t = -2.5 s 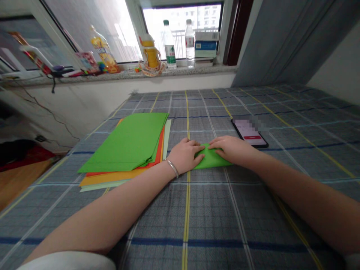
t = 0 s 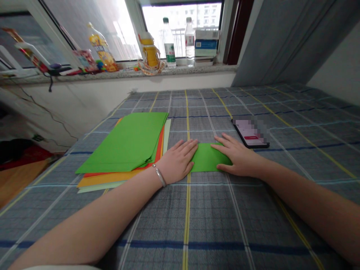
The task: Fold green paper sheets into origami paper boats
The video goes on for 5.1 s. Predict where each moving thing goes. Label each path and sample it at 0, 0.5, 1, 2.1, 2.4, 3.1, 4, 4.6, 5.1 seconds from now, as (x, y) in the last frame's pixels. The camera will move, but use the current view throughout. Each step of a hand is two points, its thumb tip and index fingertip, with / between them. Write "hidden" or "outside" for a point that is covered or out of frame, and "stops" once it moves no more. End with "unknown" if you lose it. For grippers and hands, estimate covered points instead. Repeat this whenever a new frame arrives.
folded green paper sheet: (206, 157) (206, 152) (206, 151) (203, 148) (203, 148) (198, 148) (204, 148) (208, 146) (209, 148)
left hand: (194, 163)/(200, 148) (207, 171)/(205, 168) (206, 169)/(202, 169) (198, 157)/(197, 156) (198, 158)/(197, 157) (203, 166)/(200, 164) (193, 156)/(192, 157) (188, 155)/(187, 154) (189, 156)/(188, 154)
right hand: (217, 166)/(211, 147) (211, 172)/(212, 169) (211, 166)/(214, 169) (225, 156)/(225, 157) (229, 158)/(230, 159) (208, 166)/(211, 168) (217, 161)/(218, 163) (226, 159)/(226, 163) (229, 160)/(227, 161)

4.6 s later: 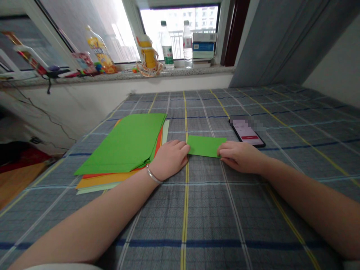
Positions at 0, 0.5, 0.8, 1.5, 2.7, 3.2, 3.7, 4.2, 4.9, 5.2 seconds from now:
folded green paper sheet: (205, 146) (206, 148) (206, 148) (203, 144) (202, 143) (209, 143) (213, 151) (211, 156) (212, 152) (204, 146)
left hand: (186, 155)/(185, 155) (187, 156)/(186, 154) (195, 160)/(190, 160) (189, 154)/(186, 156) (185, 145)/(181, 148) (191, 156)/(190, 157) (198, 168)/(199, 166) (198, 171)/(198, 166) (194, 160)/(203, 149) (189, 154)/(196, 150)
right hand: (223, 159)/(223, 162) (227, 159)/(224, 161) (223, 157)/(222, 160) (228, 152)/(226, 153) (222, 148)/(221, 131) (221, 148)/(226, 122) (223, 148)/(221, 128) (229, 155)/(211, 138) (221, 150)/(222, 124) (222, 147)/(219, 138)

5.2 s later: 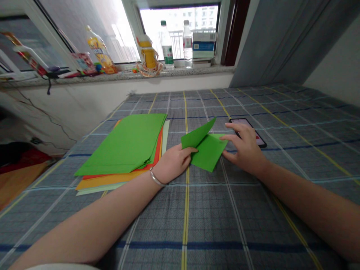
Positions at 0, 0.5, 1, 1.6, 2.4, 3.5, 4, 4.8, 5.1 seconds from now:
left hand: (190, 155)/(197, 150) (193, 157)/(195, 135) (194, 162)/(202, 152) (198, 159)/(203, 150) (192, 160)/(201, 150) (203, 176)/(208, 159) (204, 177)/(209, 158) (194, 169)/(200, 164) (188, 164)/(194, 165)
right hand: (223, 148)/(220, 138) (221, 167)/(207, 164) (218, 160)/(219, 161) (216, 151)/(225, 155) (215, 152)/(222, 153) (217, 152)/(212, 149) (216, 151)/(211, 148) (213, 155)/(211, 149) (212, 156)/(210, 149)

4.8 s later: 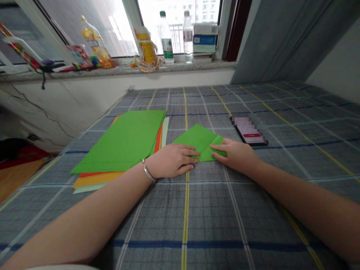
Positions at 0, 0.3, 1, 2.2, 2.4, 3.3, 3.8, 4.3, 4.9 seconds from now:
left hand: (194, 167)/(200, 162) (187, 162)/(194, 163) (199, 178)/(206, 157) (201, 179)/(204, 163) (201, 178)/(204, 163) (193, 168)/(197, 167) (192, 168)/(196, 167) (191, 166)/(196, 167) (199, 166)/(199, 162)
right hand: (213, 153)/(211, 147) (213, 153)/(210, 146) (213, 154)/(211, 146) (216, 163)/(204, 161) (219, 166)/(205, 162) (222, 165)/(217, 164) (229, 165)/(226, 166) (238, 165)/(242, 168) (240, 162)/(247, 160)

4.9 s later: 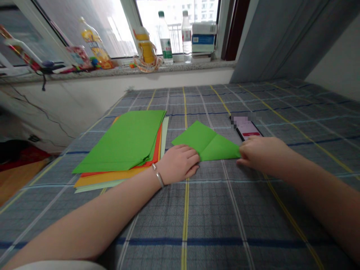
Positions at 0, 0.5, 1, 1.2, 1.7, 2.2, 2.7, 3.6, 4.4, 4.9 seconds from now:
folded green paper sheet: (205, 143) (202, 142) (199, 141) (201, 132) (192, 127) (197, 133) (197, 136) (204, 146) (208, 145) (208, 147)
left hand: (198, 166)/(198, 161) (200, 164)/(202, 159) (198, 156)/(201, 151) (189, 141)/(191, 144) (178, 130)/(183, 126) (186, 132)/(183, 125) (192, 139)/(182, 123) (195, 150)/(187, 137) (199, 162)/(203, 148) (196, 162)/(201, 154)
right hand: (239, 161)/(246, 159) (224, 155)/(226, 158) (215, 158)/(210, 150) (220, 146)/(221, 125) (213, 147)/(212, 129) (213, 142)/(211, 133) (218, 140)/(219, 135) (227, 149)/(218, 141) (219, 160)/(216, 162) (214, 152)/(221, 156)

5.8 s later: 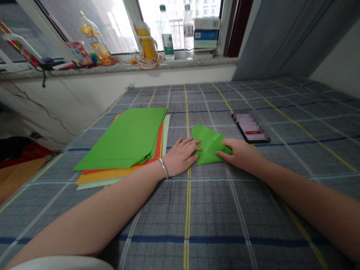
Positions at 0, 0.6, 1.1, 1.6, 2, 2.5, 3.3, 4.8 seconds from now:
left hand: (199, 158)/(203, 153) (204, 161)/(201, 152) (202, 161)/(209, 148) (197, 144)/(193, 125) (194, 148)/(197, 141) (195, 155)/(202, 143) (206, 165)/(203, 147) (204, 163)/(207, 147)
right hand: (217, 152)/(224, 152) (218, 150)/(227, 153) (219, 152)/(227, 154) (219, 150)/(227, 152) (222, 148)/(224, 149) (215, 147)/(219, 148) (214, 147)/(219, 148) (213, 151)/(210, 146)

